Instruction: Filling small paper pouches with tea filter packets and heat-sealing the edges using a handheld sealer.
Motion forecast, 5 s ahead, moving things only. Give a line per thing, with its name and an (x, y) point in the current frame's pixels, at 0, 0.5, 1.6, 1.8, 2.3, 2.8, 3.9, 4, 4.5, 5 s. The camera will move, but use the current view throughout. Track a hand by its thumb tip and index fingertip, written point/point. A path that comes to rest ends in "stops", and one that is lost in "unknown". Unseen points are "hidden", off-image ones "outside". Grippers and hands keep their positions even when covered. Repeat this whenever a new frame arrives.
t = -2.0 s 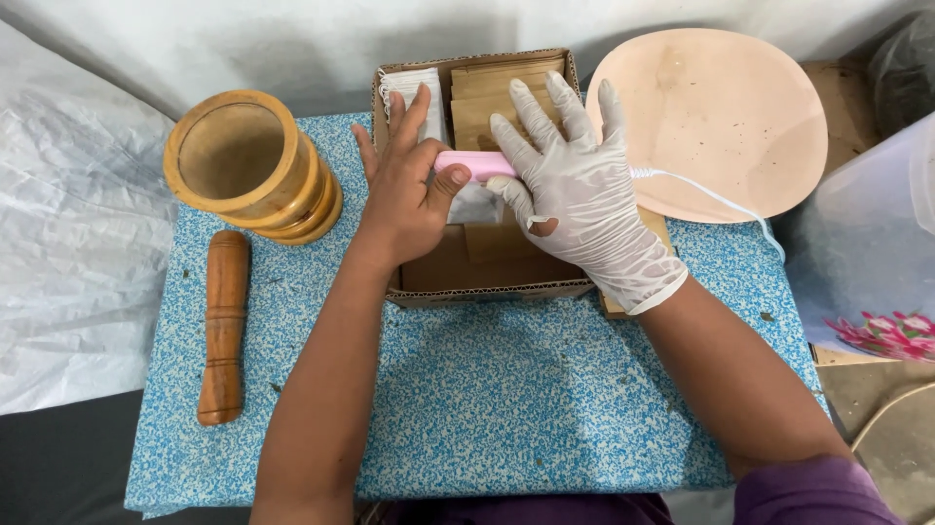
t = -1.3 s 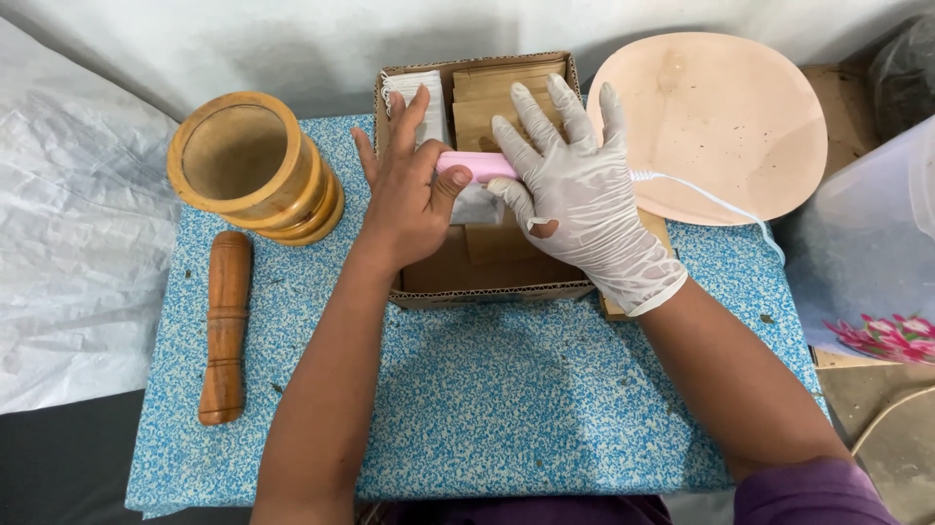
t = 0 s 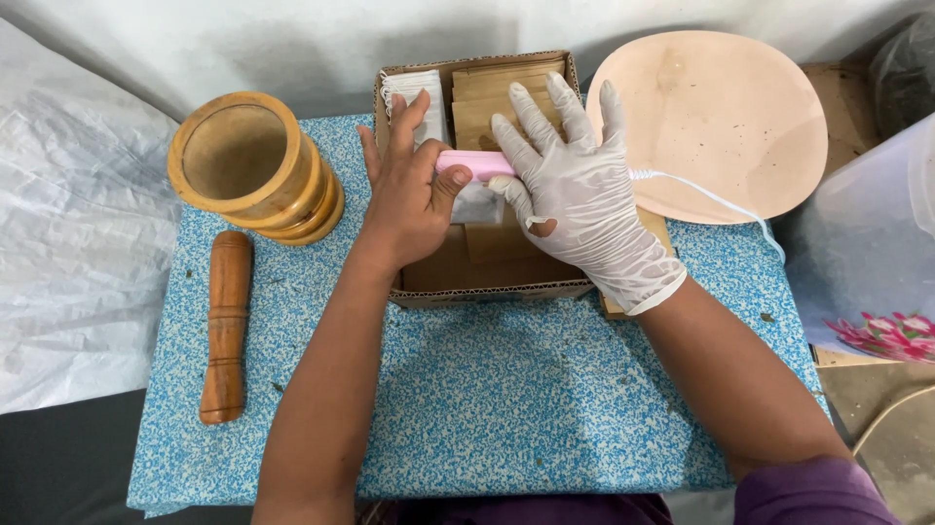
right hand: (489, 182)/(491, 121) (491, 186)/(486, 133) (490, 188)/(494, 124) (491, 187)/(493, 124) (494, 181)/(496, 128) (494, 182)/(489, 121) (490, 181)/(488, 130) (489, 182)/(495, 122) (484, 191)/(495, 122) (584, 117)/(544, 84)

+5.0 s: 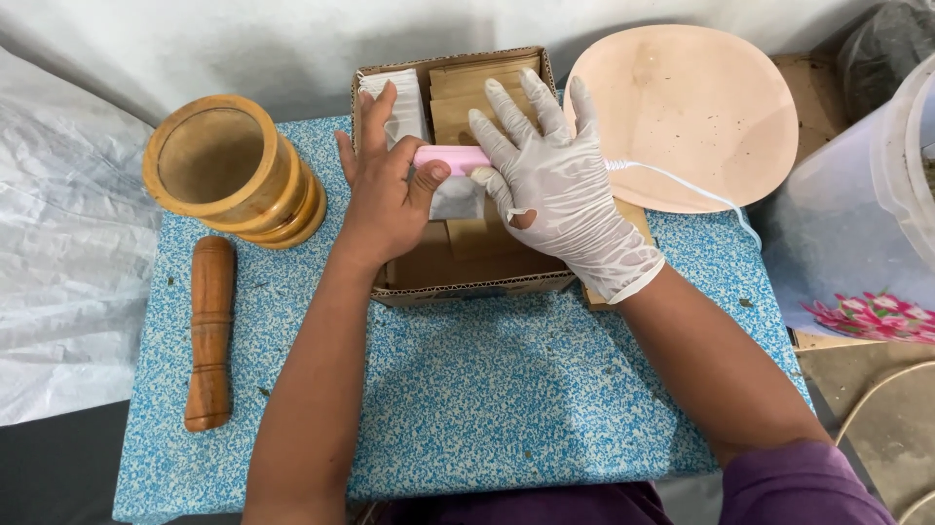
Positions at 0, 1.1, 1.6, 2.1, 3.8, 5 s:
pink handheld heat sealer: (467, 159) (469, 159) (468, 159) (469, 159) (472, 160) (701, 205)
white tea filter packet: (456, 197) (456, 197) (456, 197) (456, 197) (458, 196) (484, 232)
left hand: (443, 164)/(424, 179) (444, 163)/(427, 175) (443, 161)/(426, 177) (443, 163)/(427, 176) (446, 165)/(430, 179) (645, 174)/(649, 113)
right hand: (560, 110)/(520, 79) (516, 146)/(486, 114) (550, 129)/(503, 103) (557, 115)/(514, 84) (478, 170)/(504, 160) (684, 220)/(705, 146)

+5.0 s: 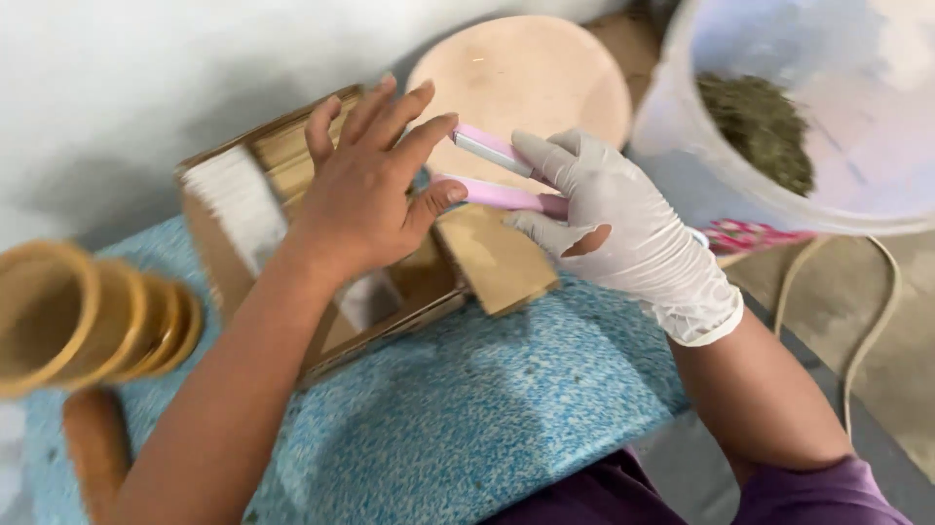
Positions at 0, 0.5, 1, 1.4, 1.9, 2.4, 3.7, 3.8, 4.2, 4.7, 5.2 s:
pink handheld heat sealer: (535, 193) (658, 224) (637, 234) (594, 270) stops
brown paper pouch: (497, 258) (497, 258) (497, 258) (497, 258) (517, 274) (514, 266) (111, 263) (120, 262) (184, 258) (194, 269) (201, 273)
left hand: (460, 188)/(449, 126) (592, 207)/(601, 173) (536, 239)/(537, 224) (502, 268)/(523, 235) (503, 250)/(527, 226) (528, 230)/(532, 225) (327, 283)/(126, 179) (314, 267)/(126, 177) (213, 225)/(122, 193) (311, 293)/(199, 172) (335, 273)/(217, 204)
right hand: (518, 216)/(510, 141) (613, 249)/(648, 218) (596, 257)/(632, 234) (546, 294)/(559, 265) (524, 300)/(541, 271) (536, 275)/(542, 261) (265, 191)/(253, 138) (260, 203)/(250, 148) (277, 298)/(219, 190) (292, 233)/(247, 172) (296, 244)/(263, 170)

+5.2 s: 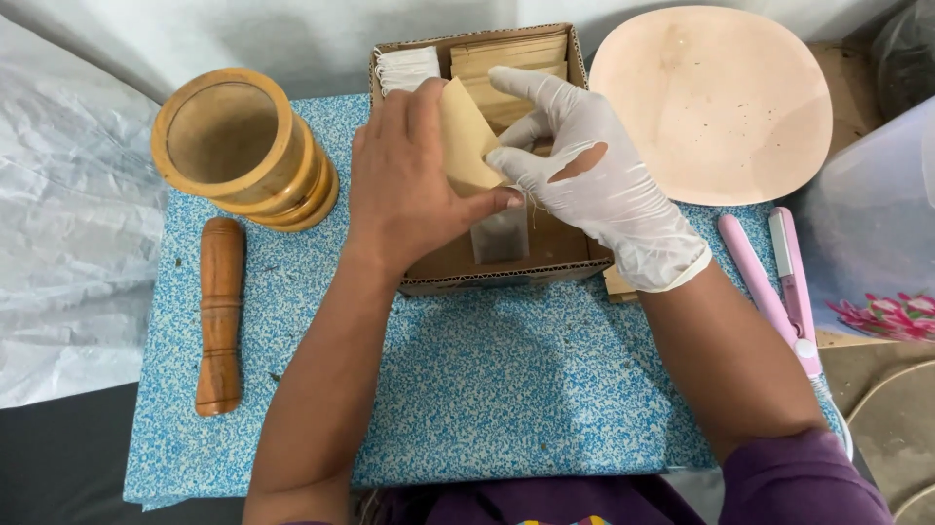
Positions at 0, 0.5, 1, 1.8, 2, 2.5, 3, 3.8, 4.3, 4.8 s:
left hand: (526, 196)/(442, 89) (512, 189)/(490, 90) (506, 196)/(467, 124) (495, 181)/(465, 117) (502, 184)/(469, 113) (505, 206)/(453, 60) (484, 190)/(449, 75) (491, 200)/(454, 93) (477, 203)/(449, 88) (481, 203)/(452, 92)
right hand: (500, 154)/(498, 72) (504, 141)/(495, 80) (491, 150)/(486, 96) (482, 161)/(484, 59) (471, 172)/(476, 62) (498, 152)/(507, 48) (506, 147)/(501, 38) (499, 171)/(508, 24) (511, 146)/(520, 19) (520, 144)/(524, 17)

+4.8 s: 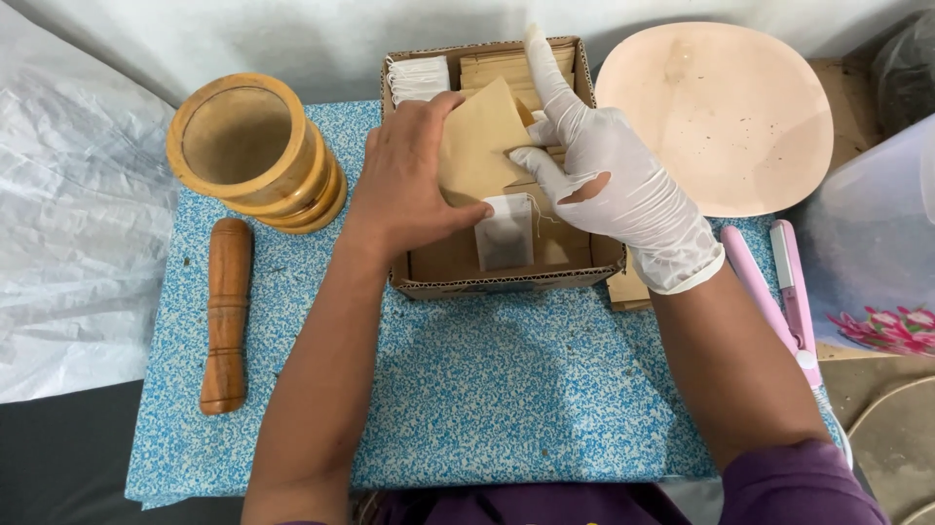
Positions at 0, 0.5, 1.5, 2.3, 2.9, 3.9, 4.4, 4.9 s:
white tea filter packet: (504, 232) (504, 232) (504, 232) (504, 232) (504, 232) (504, 232) (504, 232) (513, 201)
brown paper pouch: (479, 143) (481, 142) (476, 144) (473, 151) (472, 156) stops
left hand: (488, 211)/(463, 102) (481, 212)/(457, 109) (509, 204)/(454, 81) (499, 197)/(466, 88) (504, 204)/(473, 100) (508, 217)/(474, 105) (509, 212)/(458, 111) (508, 217)/(463, 117)
right hand: (528, 154)/(536, 32) (534, 148)/(533, 34) (518, 150)/(519, 43) (516, 145)/(513, 28) (513, 156)/(506, 29) (505, 146)/(518, 45) (490, 221)/(509, 105) (542, 175)/(529, 124)

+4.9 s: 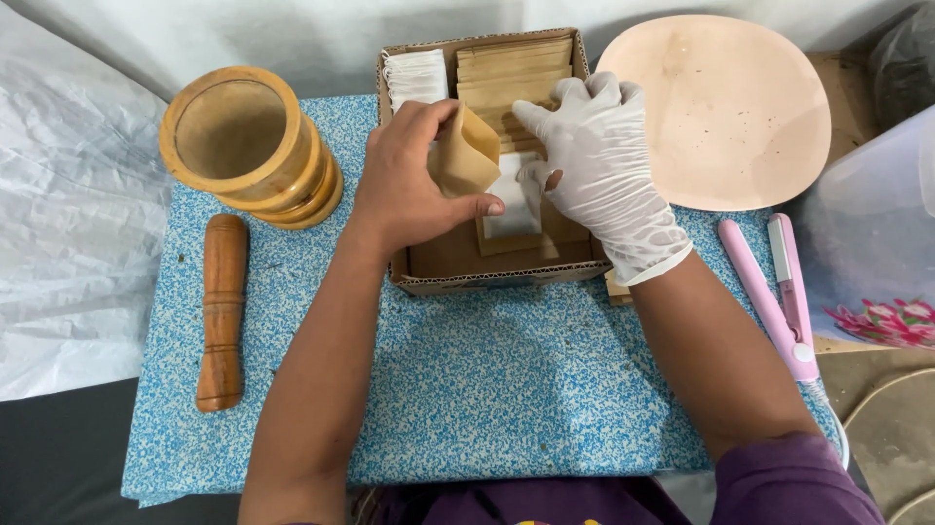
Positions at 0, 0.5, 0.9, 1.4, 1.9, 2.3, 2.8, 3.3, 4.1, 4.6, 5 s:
white tea filter packet: (511, 197) (518, 197) (515, 236) (516, 203) (522, 175) (528, 93) (523, 93) (516, 101) (504, 111) (493, 109) (485, 114)
right hand: (540, 170)/(528, 119) (536, 158)/(511, 130) (533, 217)/(524, 98) (534, 193)/(533, 123) (531, 146)/(541, 140) (558, 85)/(544, 59) (535, 112)/(546, 73) (525, 121)/(534, 85) (499, 138)/(509, 106) (503, 132)/(506, 96) (499, 140)/(495, 107)

